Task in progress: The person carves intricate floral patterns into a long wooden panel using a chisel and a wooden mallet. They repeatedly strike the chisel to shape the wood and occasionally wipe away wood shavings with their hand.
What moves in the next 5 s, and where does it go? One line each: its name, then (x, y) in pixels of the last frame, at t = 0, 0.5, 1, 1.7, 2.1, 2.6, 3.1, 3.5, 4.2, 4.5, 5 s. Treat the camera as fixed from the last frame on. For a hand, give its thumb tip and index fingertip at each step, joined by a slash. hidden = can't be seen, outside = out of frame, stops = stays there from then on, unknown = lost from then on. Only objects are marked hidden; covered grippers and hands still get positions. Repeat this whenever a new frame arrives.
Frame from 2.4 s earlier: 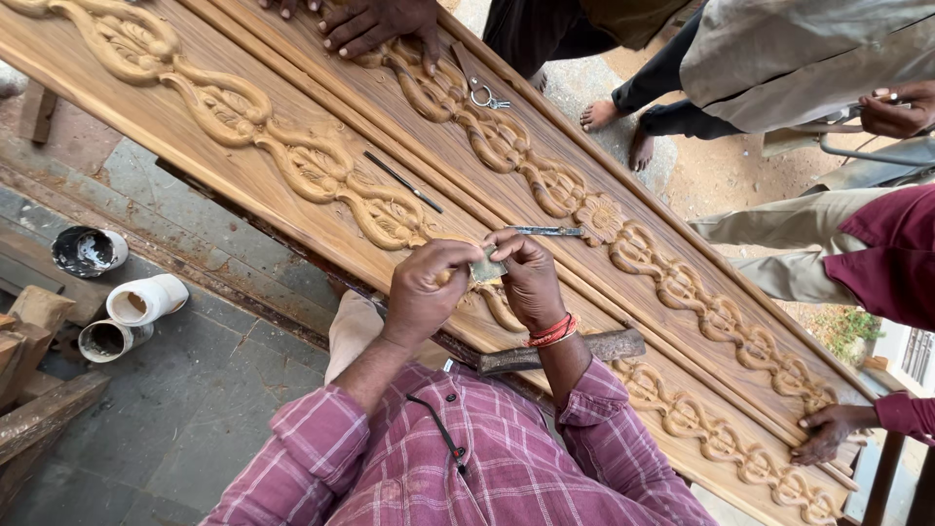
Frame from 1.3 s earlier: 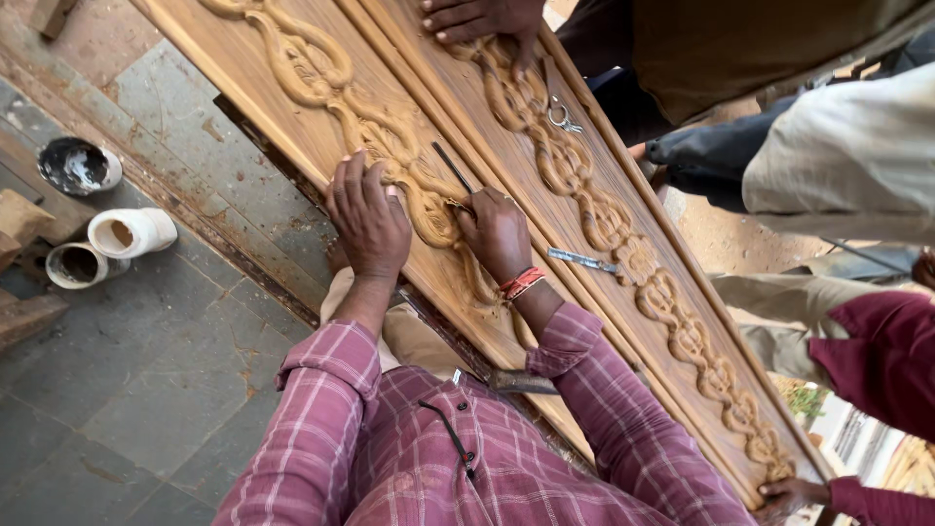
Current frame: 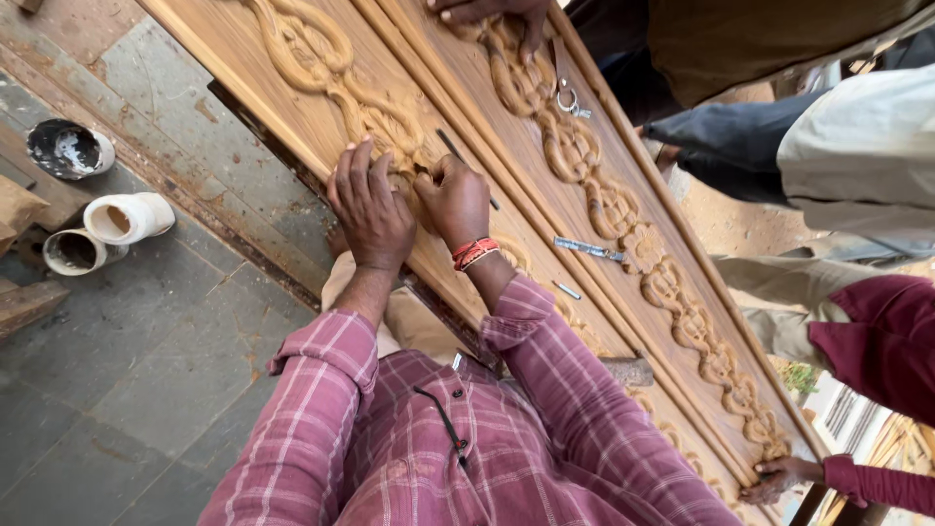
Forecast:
small folded sandpaper piece: (422, 172) (430, 214) (443, 214) (445, 204) (444, 187) (453, 212) (445, 168) (456, 169) hidden hidden hidden
left hand: (390, 190)/(383, 155) (393, 189)/(385, 152) (386, 183)/(383, 144) (397, 177)/(405, 140) (401, 173)/(415, 133) (407, 164)/(419, 122) (404, 159)/(406, 148) (414, 161)/(413, 152) (417, 158)/(411, 152) (410, 154)/(406, 153) (411, 150)/(407, 148)
right hand: (425, 187)/(438, 190) (429, 214)/(443, 216) (433, 221)/(444, 217) (446, 224)/(459, 226) (441, 210)/(457, 210) (441, 200)/(455, 203) (445, 189)/(458, 193) (453, 188)/(468, 187) (509, 240)/(511, 233) (517, 246)/(523, 235) (507, 255)/(515, 252)

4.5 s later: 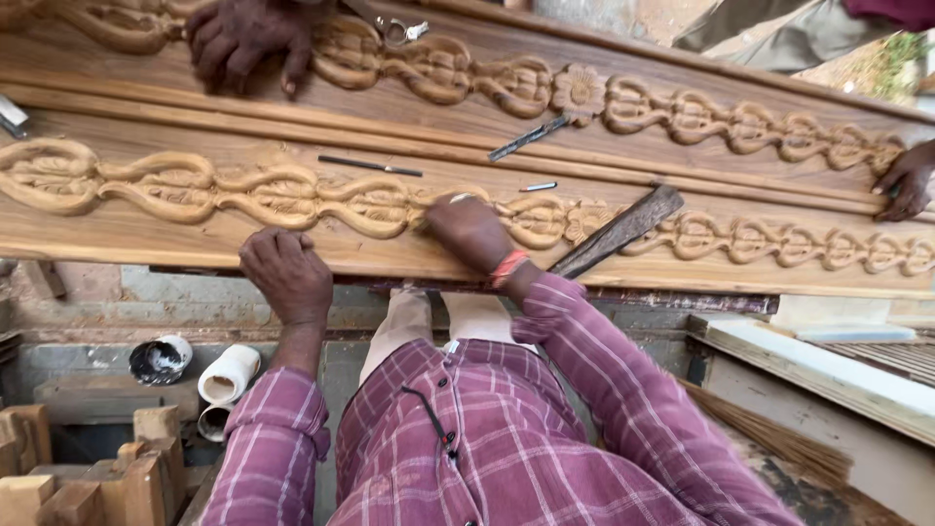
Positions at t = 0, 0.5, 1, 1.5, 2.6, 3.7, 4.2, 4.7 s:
right hand: (434, 234)/(430, 222) (440, 240)/(444, 233) (432, 234)/(444, 226) (488, 240)/(491, 236) (491, 192)/(483, 187) (438, 194)/(434, 189) (458, 186)/(453, 186) (486, 180)/(483, 175)

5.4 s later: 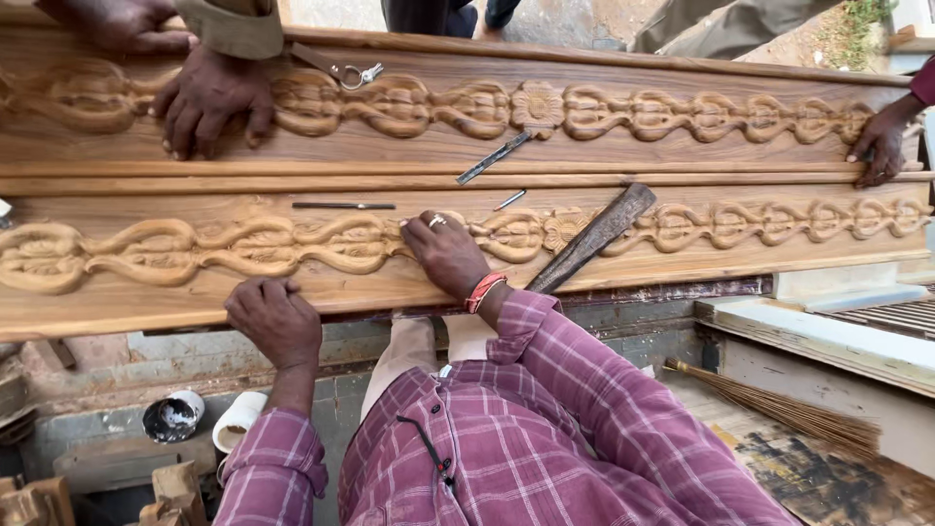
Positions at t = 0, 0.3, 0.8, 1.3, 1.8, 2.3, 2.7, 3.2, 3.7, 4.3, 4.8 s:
small folded sandpaper piece: hidden hidden hidden hidden (462, 267) (439, 257) (428, 248) (414, 236) (438, 230) (466, 222) hidden
right hand: (431, 238)/(421, 228) (442, 230)/(431, 218) (423, 235)/(413, 222) (496, 213)/(485, 207) (456, 260)/(464, 260) (428, 260)/(444, 255) (415, 258)/(431, 252) (423, 242)/(438, 239) (446, 243)/(453, 237) (470, 227)/(480, 225) (466, 216)/(473, 222)

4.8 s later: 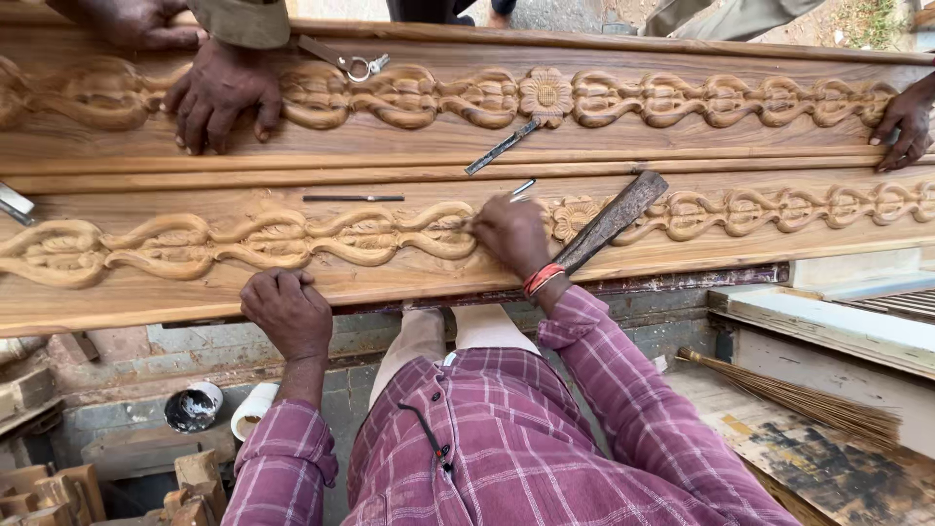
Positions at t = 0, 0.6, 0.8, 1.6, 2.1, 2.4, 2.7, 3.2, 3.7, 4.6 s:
small folded sandpaper piece: hidden hidden hidden hidden (351, 249) hidden hidden hidden hidden (372, 257)
left hand: (303, 281)/(302, 283) (299, 280)/(296, 283) (299, 279)/(297, 283) (302, 286)/(296, 285) (303, 294)/(298, 293) (309, 302)/(299, 297) (310, 303)/(301, 299) (314, 303)/(304, 297) (314, 302)/(303, 295) (337, 285)/(333, 278)
right hand: (475, 217)/(482, 224) (465, 213)/(473, 212) (453, 216)/(464, 209) (459, 231)/(476, 226) (361, 258)/(370, 248) (334, 255)/(340, 248) (339, 251)/(341, 237) (305, 250)/(317, 235) (335, 257)/(339, 243) (375, 258)/(368, 257)

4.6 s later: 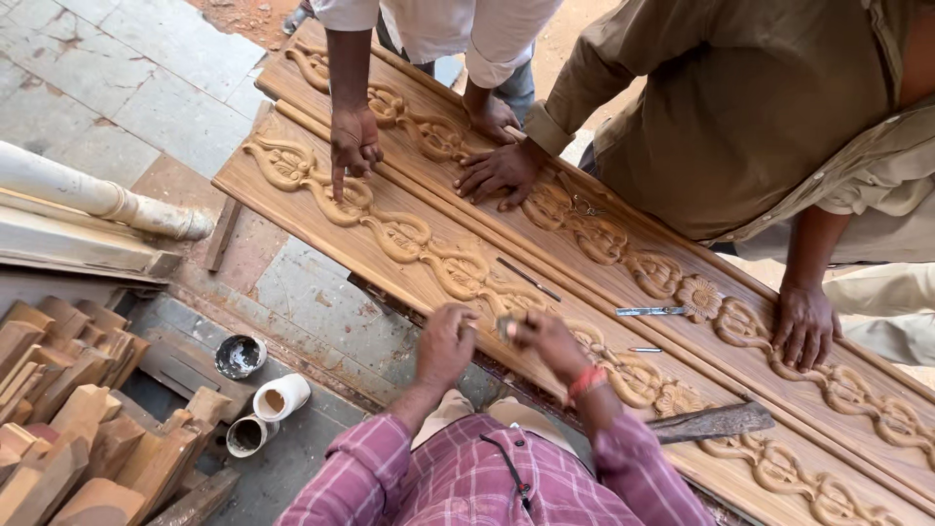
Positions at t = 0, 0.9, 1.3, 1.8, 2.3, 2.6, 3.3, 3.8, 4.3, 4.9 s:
small folded sandpaper piece: (507, 327) (504, 354) hidden hidden hidden hidden hidden hidden hidden (548, 305)
left hand: (472, 327)/(472, 321) (499, 348)/(499, 345) (408, 273)/(399, 277) (402, 260)/(397, 268) (405, 261)/(396, 270) (408, 266)/(402, 274) (389, 243)/(378, 252) (377, 231)/(373, 226) (333, 192)/(328, 198) (526, 338)/(527, 307)
right hand: (510, 329)/(502, 325) (511, 346)/(504, 347) (561, 327)/(552, 333) (554, 333)/(545, 336) (557, 334)/(549, 337) (551, 335)/(543, 338) (555, 334)/(545, 335) (558, 341)/(548, 342) (575, 350)/(570, 353) (622, 330)/(619, 315)

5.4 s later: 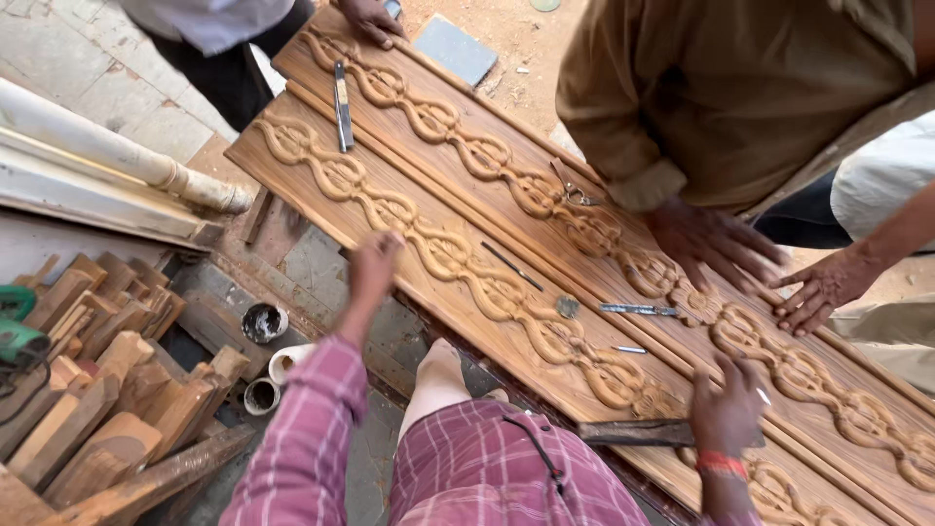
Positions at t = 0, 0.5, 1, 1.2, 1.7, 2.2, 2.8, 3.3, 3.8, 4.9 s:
dark wooden mallet: (665, 432) (665, 435) (659, 447) (657, 454) (630, 409) (584, 356) (451, 218) (359, 174) (375, 176) (405, 183)
flat steel chisel with yellow label: (343, 105) (343, 105) (359, 93) (362, 97) (498, 219) (486, 195) stops
narrow steel carving chisel: hidden hidden hidden hidden hidden (404, 218) (363, 212) hidden hidden hidden
left hand: (395, 241)/(395, 237) (363, 115)/(341, 118) (370, 116)/(343, 114) (376, 123)/(355, 120) (503, 247)/(499, 241) (414, 213)/(412, 214) (379, 207)/(369, 207) (382, 218)/(373, 213) (383, 218)/(379, 217) (400, 227)/(394, 226)
right hand: (699, 372)/(720, 360) (645, 428)/(663, 448) (635, 432)/(670, 479) (633, 436)/(668, 481) (599, 433)/(619, 437) (567, 397)/(599, 377) (486, 296)/(510, 246) (405, 205)/(366, 176) (418, 216)/(382, 184) (451, 231)/(420, 200)

